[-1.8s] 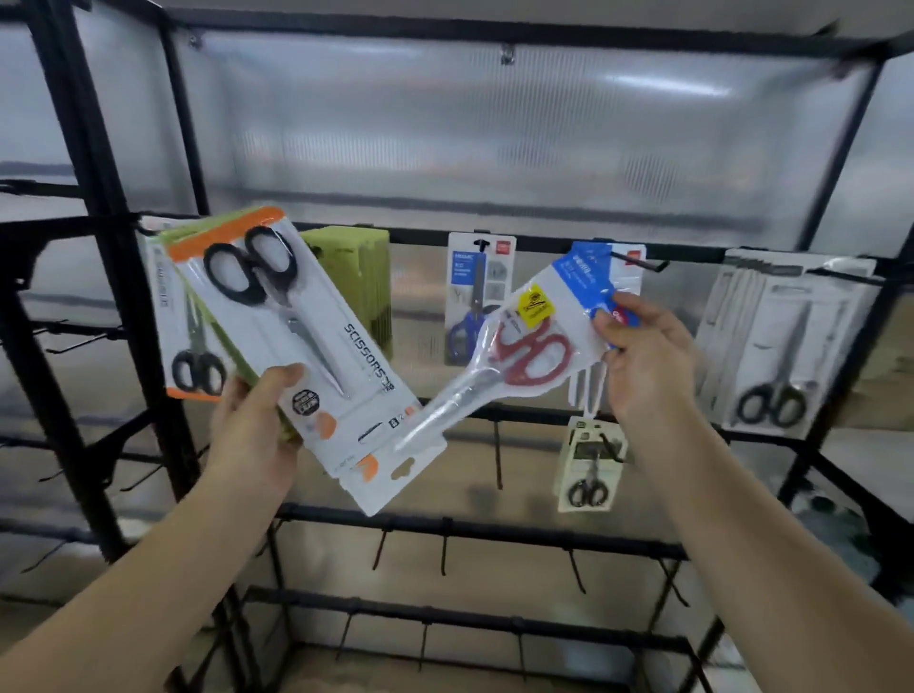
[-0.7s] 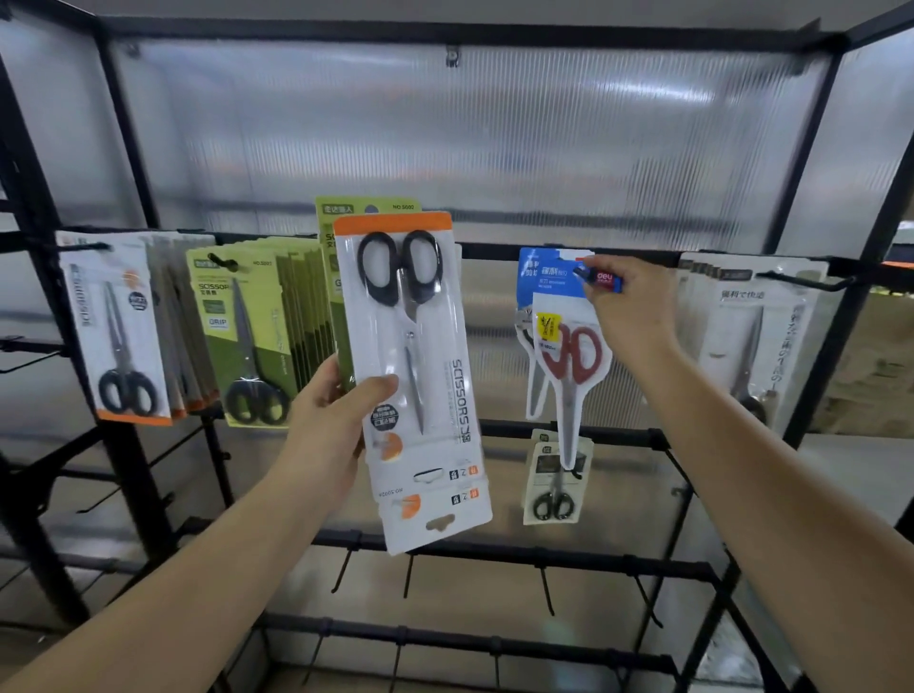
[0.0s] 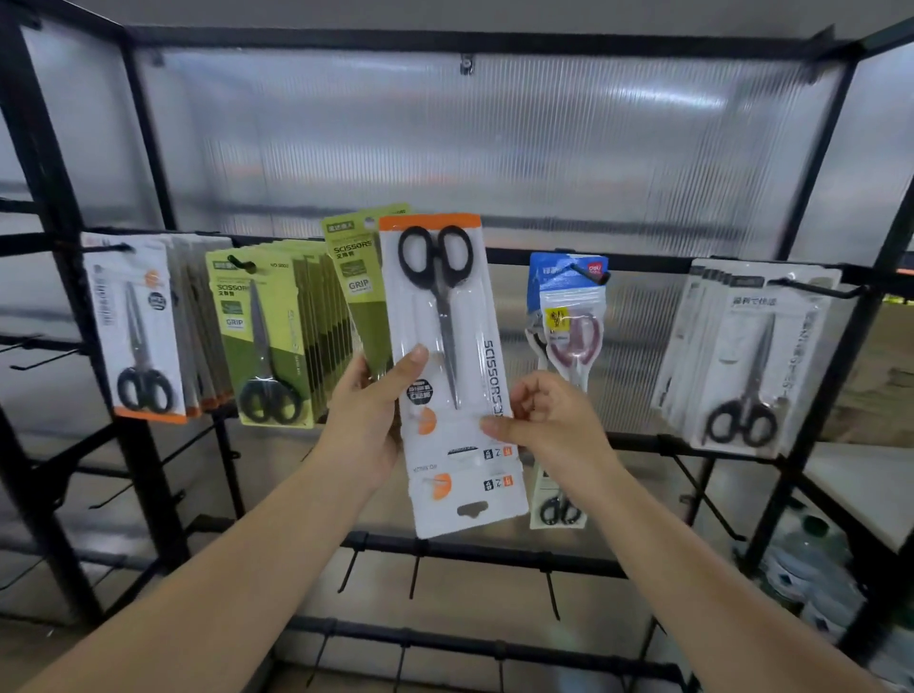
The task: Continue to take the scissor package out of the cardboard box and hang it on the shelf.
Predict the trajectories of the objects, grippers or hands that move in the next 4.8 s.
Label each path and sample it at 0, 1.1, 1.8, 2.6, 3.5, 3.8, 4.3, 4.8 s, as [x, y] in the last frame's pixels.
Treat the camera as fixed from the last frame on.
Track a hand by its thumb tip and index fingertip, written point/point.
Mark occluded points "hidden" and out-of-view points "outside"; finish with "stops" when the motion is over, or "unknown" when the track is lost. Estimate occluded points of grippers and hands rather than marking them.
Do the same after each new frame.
black scissors on white and orange card: [446, 347] [427, 362] [513, 436] [476, 397] [95, 378] [50, 341] [105, 342] outside
black scissors on white and orange card: [470, 509] [443, 307] [424, 416] [416, 422] outside outside outside [62, 319]
large black scissors on green card: [363, 286] [335, 251] [425, 333] [397, 328] outside outside outside outside
left hand: [426, 357]/[418, 336] [383, 357]/[386, 329] [363, 354]/[408, 389] [439, 452]/[425, 407] outside outside outside outside
right hand: [477, 425]/[503, 406] [527, 435]/[531, 400] [586, 324]/[577, 287] [476, 398]/[533, 316] [108, 377]/[137, 298] [70, 347]/[113, 277] [115, 347]/[157, 294] [55, 316]/[52, 311]

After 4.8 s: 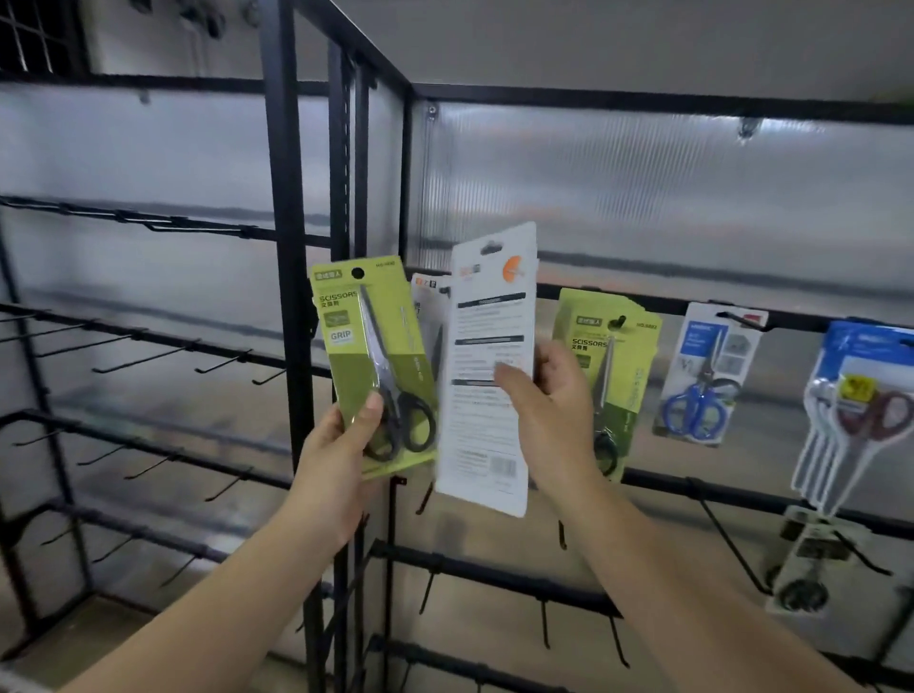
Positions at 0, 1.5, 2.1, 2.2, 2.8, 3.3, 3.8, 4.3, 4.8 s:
black scissors on white and orange card: [488, 369] [454, 398] [460, 401] [461, 401] [448, 371] stops
large black scissors on green card: [377, 366] [354, 347] [357, 356] [357, 358] [350, 360] [534, 383] [580, 416] [536, 410] [536, 410]
left hand: [377, 392]/[390, 383] [355, 387]/[361, 371] [351, 397]/[357, 379] [350, 399]/[356, 379] [341, 403]/[345, 387] [526, 432]/[531, 421] [620, 458]/[567, 454] [618, 483]/[598, 465] [633, 681]/[615, 668]
right hand: [492, 367]/[500, 363] [407, 388]/[464, 322] [407, 374]/[470, 314] [406, 374]/[469, 315] [438, 436]/[458, 389] [550, 431]/[600, 330] [626, 450]/[659, 356] [660, 477]/[639, 427] [678, 690]/[656, 656]

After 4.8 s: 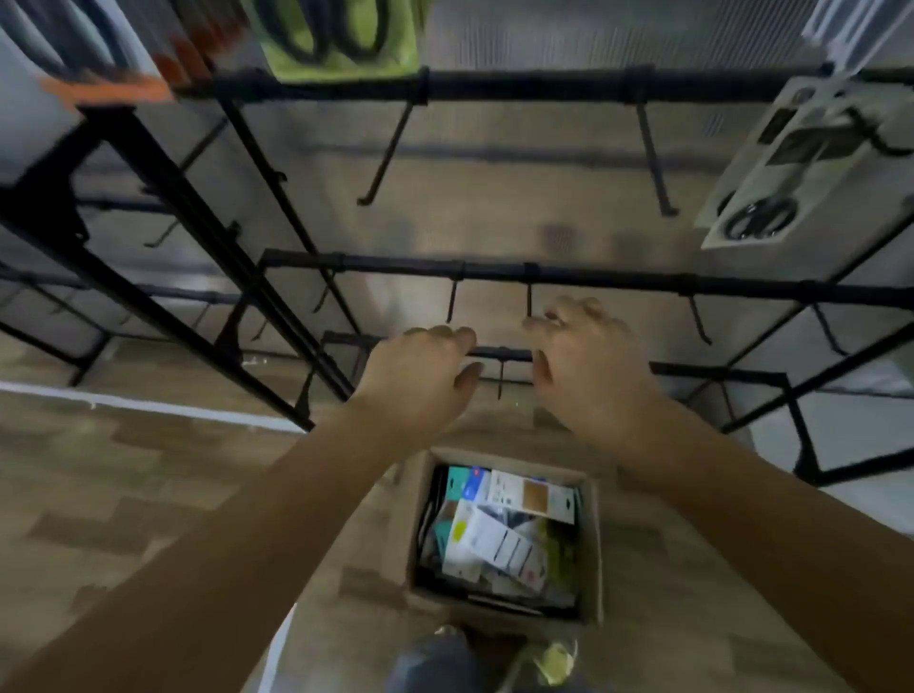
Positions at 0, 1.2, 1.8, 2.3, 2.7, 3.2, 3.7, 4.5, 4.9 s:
small black scissors on green card: hidden [558, 552] [546, 554] [551, 553] [500, 520] [510, 433] [468, 152] outside outside
black scissors on white and orange card: [503, 547] [503, 547] [513, 557] [518, 571] [480, 559] [455, 600] hidden hidden hidden
light-blue scissors on cream card: hidden hidden hidden [516, 533] [529, 521] [573, 428] [633, 10] hidden hidden
purple scissors on cream card: hidden hidden hidden hidden [529, 505] [571, 393] outside hidden hidden
dark scissors on white and blue Deli card: hidden hidden hidden hidden [524, 556] [579, 490] [745, 180] hidden outside
left hand: [479, 350]/[469, 339] [511, 548]/[515, 526] [522, 553]/[512, 555] [529, 575]/[527, 569] [483, 560]/[486, 540] [491, 515]/[503, 488] [504, 357]/[536, 295] [621, 204]/outside [598, 159]/outside
right hand: [529, 351]/[520, 320] [546, 563]/[557, 549] [552, 584]/[552, 581] [556, 584]/[557, 585] [559, 562]/[549, 563] [584, 499]/[577, 492] [673, 256]/[622, 228] outside outside/[771, 12]

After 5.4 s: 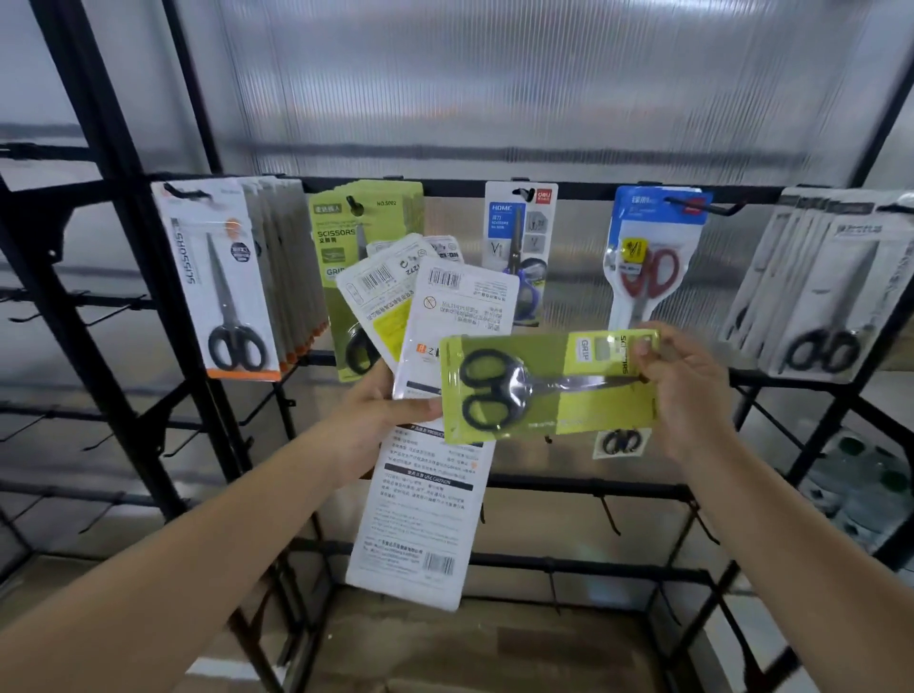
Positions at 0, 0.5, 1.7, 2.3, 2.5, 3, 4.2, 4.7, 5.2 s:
small black scissors on green card: [550, 384] [503, 429] [396, 450] [398, 428] stops
black scissors on white and orange card: [426, 486] [394, 552] [217, 579] [242, 567] [249, 590] [337, 627] [241, 619] [242, 318] [183, 278]
light-blue scissors on cream card: [386, 297] [365, 356] [144, 433] [138, 446] [113, 467] [115, 575] [259, 489] [247, 465] [198, 438]
purple scissors on cream card: [443, 250] [419, 306] [222, 386] [175, 399] [178, 412] [186, 449] [191, 543] [164, 521] [153, 496]
dark scissors on white and blue Deli card: [464, 303] [438, 363] [247, 429] [247, 421] [233, 430] [258, 474] [239, 644] [221, 613] [208, 585]
left hand: [443, 414]/[449, 354] [414, 473]/[418, 412] [222, 529]/[239, 491] [244, 514]/[255, 477] [232, 506]/[250, 482] [199, 547]/[244, 539] [183, 486]/[210, 452] [104, 401]/[160, 392] [195, 483]/[224, 441]
right hand: [630, 343]/[622, 329] [570, 359]/[598, 343] [394, 437]/[402, 385] [253, 524]/[275, 504] [267, 548]/[274, 518] [336, 587]/[328, 549] [260, 359]/[299, 399] [260, 443]/[283, 345] [229, 394]/[319, 326]

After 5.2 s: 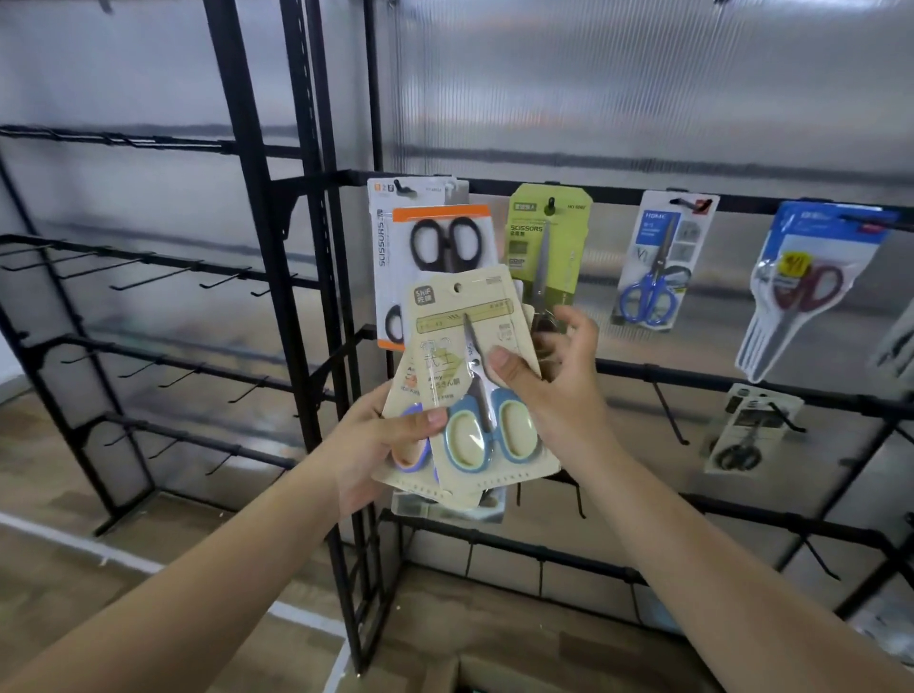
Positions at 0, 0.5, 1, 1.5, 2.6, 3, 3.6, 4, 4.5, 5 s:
black scissors on white and orange card: [447, 257] [501, 247] [653, 293] [767, 336] [757, 358] [736, 358] [794, 374] [847, 379] [834, 389] [840, 381]
light-blue scissors on cream card: [478, 383] [605, 371] [868, 498] outside outside outside outside outside outside hidden
purple scissors on cream card: [407, 429] [509, 380] [642, 431] [733, 451] [703, 460] [681, 460] [731, 474] [812, 505] outside [843, 469]
dark scissors on white and blue Deli card: [450, 506] [501, 470] [688, 335] [820, 372] [785, 384] [759, 384] [777, 436] [819, 496] [832, 512] [842, 508]
left hand: [443, 423]/[454, 394] [505, 402]/[516, 371] [646, 444]/[643, 415] [799, 466]/[784, 452] [795, 478]/[773, 457] [782, 479]/[750, 452] [872, 480]/[793, 460] [853, 497]/[840, 482] [833, 497]/[827, 486] [849, 494]/[831, 479]
right hand: [483, 353]/[540, 306] [621, 413]/[626, 382] [886, 533]/[907, 488] outside outside outside [841, 521]/[848, 492] outside outside outside

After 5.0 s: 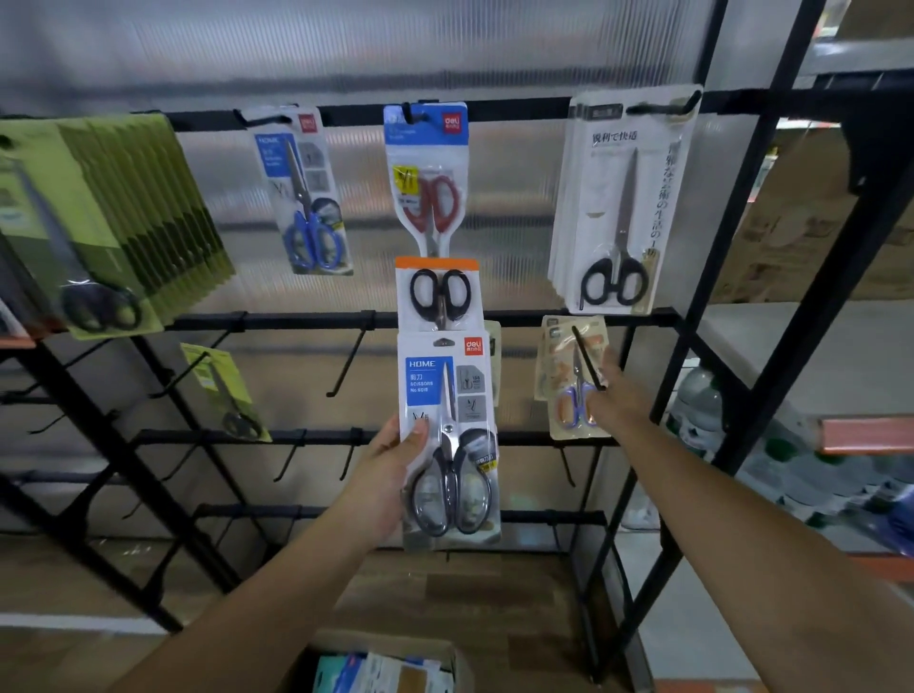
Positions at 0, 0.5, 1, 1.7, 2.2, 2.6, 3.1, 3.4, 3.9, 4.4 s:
black scissors on white and orange card: [440, 303] [365, 296] [183, 250] [133, 233] [171, 252] [77, 367] [18, 253] [19, 262] [14, 276] [14, 276]
dark scissors on white and blue Deli card: [448, 436] [397, 431] [299, 294] [275, 225] [270, 200] [270, 200] [270, 200] [270, 200] [270, 200] hidden
left hand: [431, 423]/[439, 408] [379, 422]/[383, 398] [119, 334]/[154, 352] outside/[28, 303] outside outside outside outside outside [154, 508]/[160, 512]
right hand: [592, 388]/[608, 346] [404, 474]/[422, 430] [308, 357]/[325, 245] [270, 245]/[302, 172] [145, 147]/[128, 70] [21, 350]/outside outside outside outside [204, 507]/[213, 500]

